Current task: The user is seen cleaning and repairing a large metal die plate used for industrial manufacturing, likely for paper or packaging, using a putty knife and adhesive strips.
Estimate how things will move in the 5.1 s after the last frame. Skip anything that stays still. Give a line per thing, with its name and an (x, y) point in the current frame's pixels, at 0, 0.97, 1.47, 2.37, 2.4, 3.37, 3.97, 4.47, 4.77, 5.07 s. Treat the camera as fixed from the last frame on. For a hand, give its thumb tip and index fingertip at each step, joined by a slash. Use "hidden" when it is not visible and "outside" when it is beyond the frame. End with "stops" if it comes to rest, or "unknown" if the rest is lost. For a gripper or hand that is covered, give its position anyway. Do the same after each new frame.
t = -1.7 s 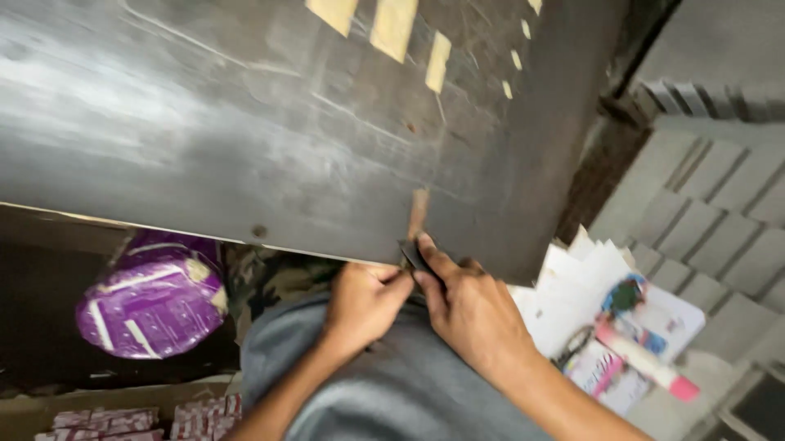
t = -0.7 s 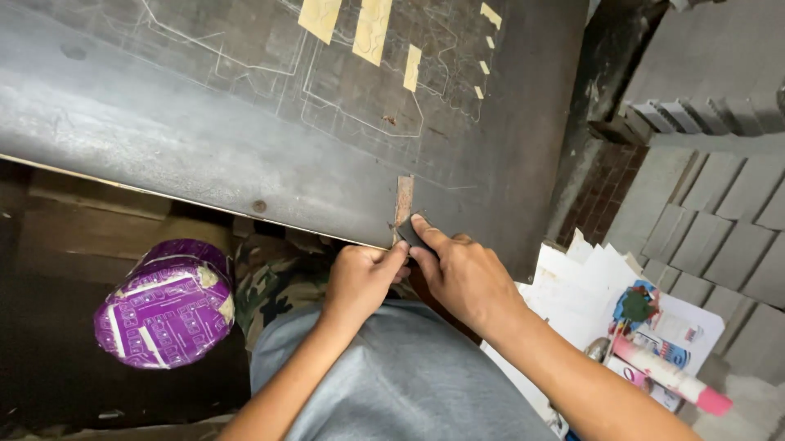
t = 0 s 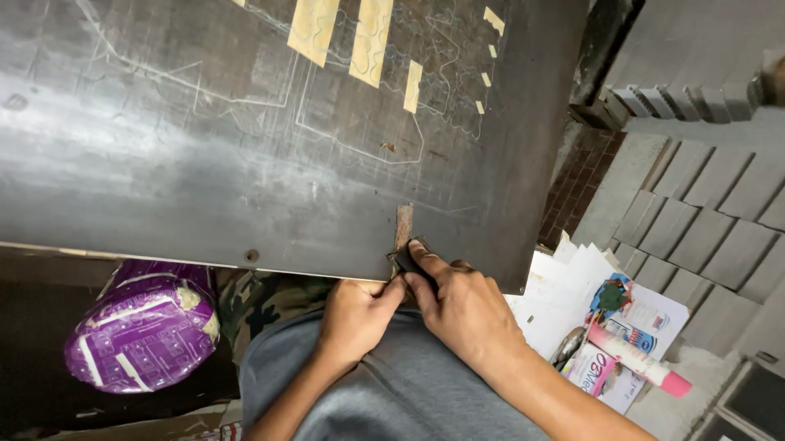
putty knife with wooden handle: (417, 267) (422, 268) (419, 132) (417, 267) (416, 266) (415, 272) (466, 269) (484, 290) (542, 316) (597, 294)
rusty flat metal strip: (402, 236) (402, 241) (409, 232) (402, 236) (402, 235) (399, 233) (400, 233) (389, 243) (468, 243) (507, 229)
left hand: (402, 278)/(399, 292) (400, 282)/(396, 298) (406, 274)/(390, 295) (403, 274)/(405, 290) (404, 274)/(404, 291) (396, 270)/(403, 290) (393, 270)/(395, 282) (394, 278)/(404, 269) (477, 263)/(465, 269) (507, 257)/(498, 266)
right hand: (412, 277)/(414, 242) (415, 277)/(420, 242) (407, 147)/(415, 112) (417, 276)/(422, 240) (416, 277)/(421, 241) (411, 278)/(413, 249) (433, 250)/(450, 203) (465, 307)/(484, 253) (501, 321)/(522, 268) (576, 304)/(598, 272)

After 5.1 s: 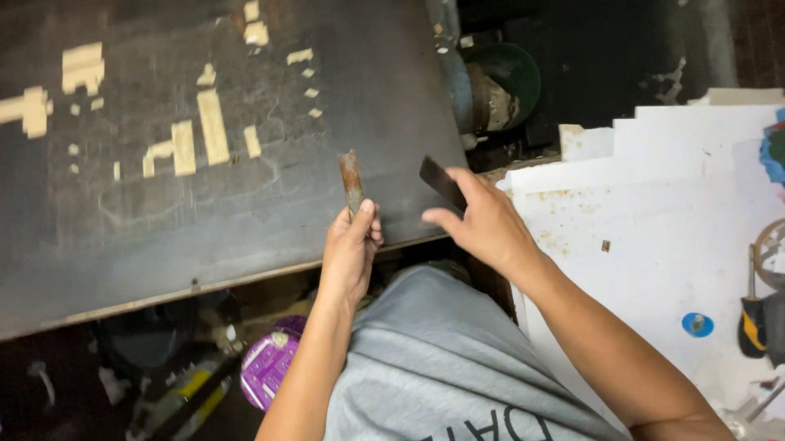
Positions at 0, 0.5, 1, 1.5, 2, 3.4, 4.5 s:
putty knife with wooden handle: (451, 194) (571, 160) (573, 258) (501, 183) (530, 202) (458, 269) (443, 268)
rusty flat metal strip: (352, 186) (529, 167) (572, 226) (463, 197) (462, 195) (411, 220) (394, 218)
left hand: (370, 205)/(375, 214) (480, 202)/(475, 205) (525, 94)/(513, 106) (445, 187)/(436, 182) (471, 235)/(457, 195) (409, 243)/(422, 242) (402, 245)/(412, 248)
right hand: (423, 213)/(439, 174) (552, 156)/(548, 164) (580, 226)/(576, 225) (482, 193)/(480, 185) (503, 185)/(505, 181) (424, 239)/(429, 229) (409, 263)/(411, 226)

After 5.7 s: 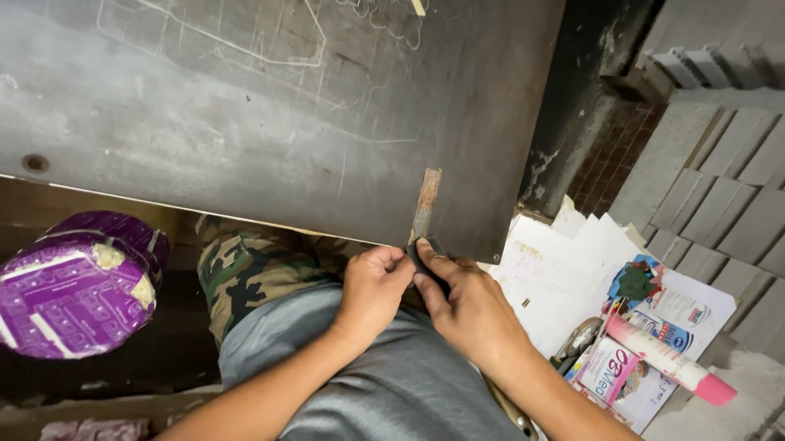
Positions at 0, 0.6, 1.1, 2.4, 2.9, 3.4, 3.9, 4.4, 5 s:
putty knife with wooden handle: (464, 325) (467, 319) (458, 304) (497, 233) (529, 276) (518, 296) (535, 305) (548, 302) (540, 293)
rusty flat metal strip: (424, 211) (427, 210) (427, 208) (463, 206) (502, 224) (486, 215) (484, 217) (482, 215) (490, 212)
left hand: (412, 259)/(413, 267) (413, 259)/(418, 270) (414, 259)/(416, 271) (461, 272)/(455, 263) (478, 270)/(502, 221) (467, 263)/(490, 216) (462, 252)/(486, 220) stops
right hand: (420, 280)/(421, 244) (421, 249)/(424, 213) (430, 277)/(431, 244) (480, 230)/(477, 226) (536, 226)/(523, 225) (515, 265)/(537, 246) (514, 262)/(516, 231) (521, 254)/(516, 228) (524, 255)/(522, 230)

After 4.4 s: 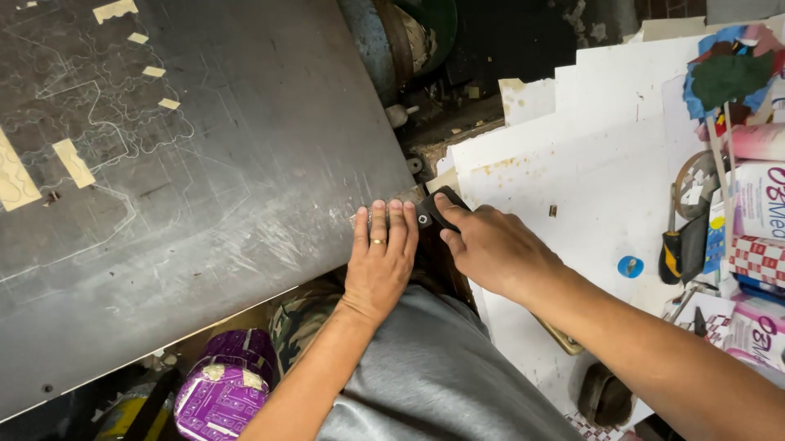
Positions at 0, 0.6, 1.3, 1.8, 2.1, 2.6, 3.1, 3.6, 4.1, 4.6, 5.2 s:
putty knife with wooden handle: (497, 263) (497, 247) (506, 254) (504, 251) (513, 258) (470, 237) (471, 294) (478, 291) (443, 308) (430, 300) (413, 284)
rusty flat metal strip: (402, 200) (407, 193) (402, 203) (403, 199) (408, 201) (411, 211) (396, 256) (373, 251) (373, 236) (379, 227) (378, 220)
left hand: (404, 241)/(406, 204) (404, 244)/(408, 207) (401, 243)/(405, 207) (405, 239)/(405, 205) (413, 241)/(411, 209) (420, 249)/(420, 214) (410, 257)/(423, 255) (385, 269)/(399, 266) (387, 254)/(406, 261) (393, 255)/(403, 268) (394, 256)/(404, 266)
right hand: (442, 234)/(438, 196) (459, 220)/(458, 183) (450, 216)/(441, 178) (451, 222)/(436, 189) (457, 222)/(445, 189) (437, 199)/(430, 194) (441, 257)/(442, 257) (442, 277)/(460, 208) (395, 281)/(381, 245) (377, 269)/(369, 231) (375, 259)/(365, 225)

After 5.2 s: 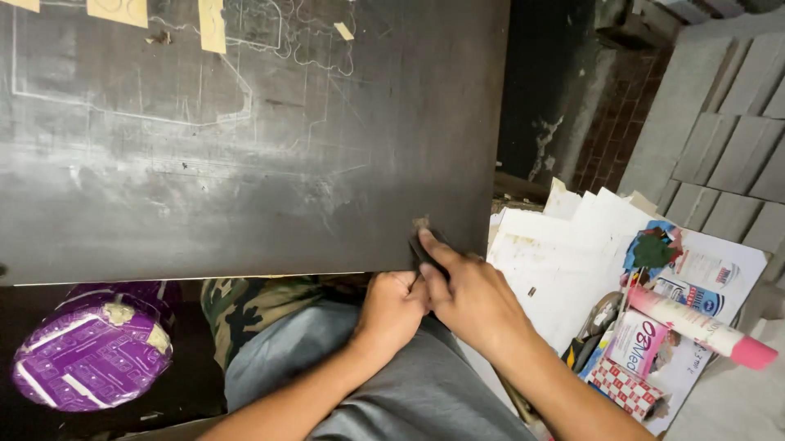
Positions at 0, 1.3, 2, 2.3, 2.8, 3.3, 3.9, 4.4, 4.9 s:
putty knife with wooden handle: (460, 306) (479, 303) (466, 288) (472, 291) (495, 337) (485, 349) (496, 341) (466, 278) (485, 335)
rusty flat metal strip: (421, 235) (419, 248) (414, 265) (415, 243) (422, 266) (415, 252) (410, 255) (408, 248) (412, 243)
left hand: (425, 276)/(428, 291) (429, 271)/(441, 287) (424, 272)/(435, 289) (426, 270)/(438, 282) (411, 277)/(430, 286) (412, 276)/(428, 281) (404, 274)/(422, 285) (405, 276)/(419, 288) (411, 275)/(420, 287)
right hand: (430, 268)/(425, 231) (444, 265)/(444, 232) (432, 251)/(424, 218) (440, 255)/(438, 219) (473, 296)/(479, 261) (456, 312)/(455, 264) (446, 274)/(444, 234) (437, 238)/(438, 203) (435, 277)/(431, 242)

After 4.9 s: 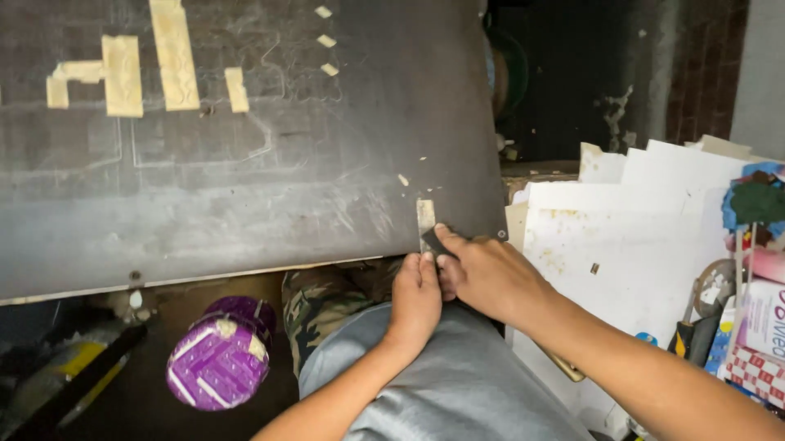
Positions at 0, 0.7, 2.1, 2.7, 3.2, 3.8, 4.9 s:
putty knife with wooden handle: (491, 296) (489, 306) (494, 310) (491, 315) (494, 296) (483, 285) (456, 236)
rusty flat metal strip: (426, 225) (409, 227) (418, 227) (420, 232) (415, 211) (407, 217) (414, 221)
right hand: (436, 248)/(433, 219) (449, 269)/(443, 231) (438, 256)/(435, 221) (438, 262)/(436, 235) (428, 224)/(428, 201) (429, 235)/(431, 207) (416, 209)/(422, 185)

